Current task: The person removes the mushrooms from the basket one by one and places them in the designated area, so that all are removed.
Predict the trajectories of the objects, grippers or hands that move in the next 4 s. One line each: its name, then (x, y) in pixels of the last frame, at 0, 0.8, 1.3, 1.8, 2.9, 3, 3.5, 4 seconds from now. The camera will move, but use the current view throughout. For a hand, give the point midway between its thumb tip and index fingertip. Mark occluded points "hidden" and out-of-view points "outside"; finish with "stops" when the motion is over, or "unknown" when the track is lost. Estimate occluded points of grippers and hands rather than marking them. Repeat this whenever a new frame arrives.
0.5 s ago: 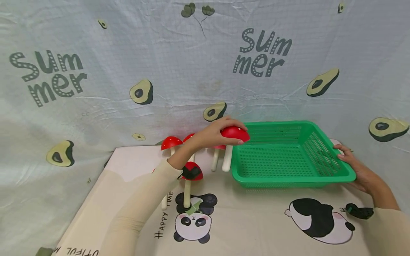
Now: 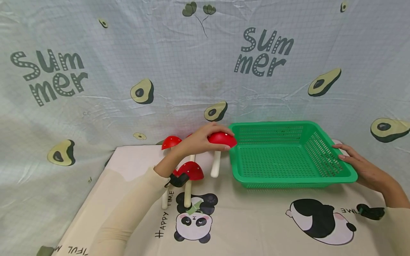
red-capped toy mushroom with white stem: (221, 144) (217, 153) (216, 159) (215, 165) (216, 174) (217, 174) (218, 176) hidden
left hand: (228, 143) (224, 152) (222, 158) (222, 164) (222, 173) stops

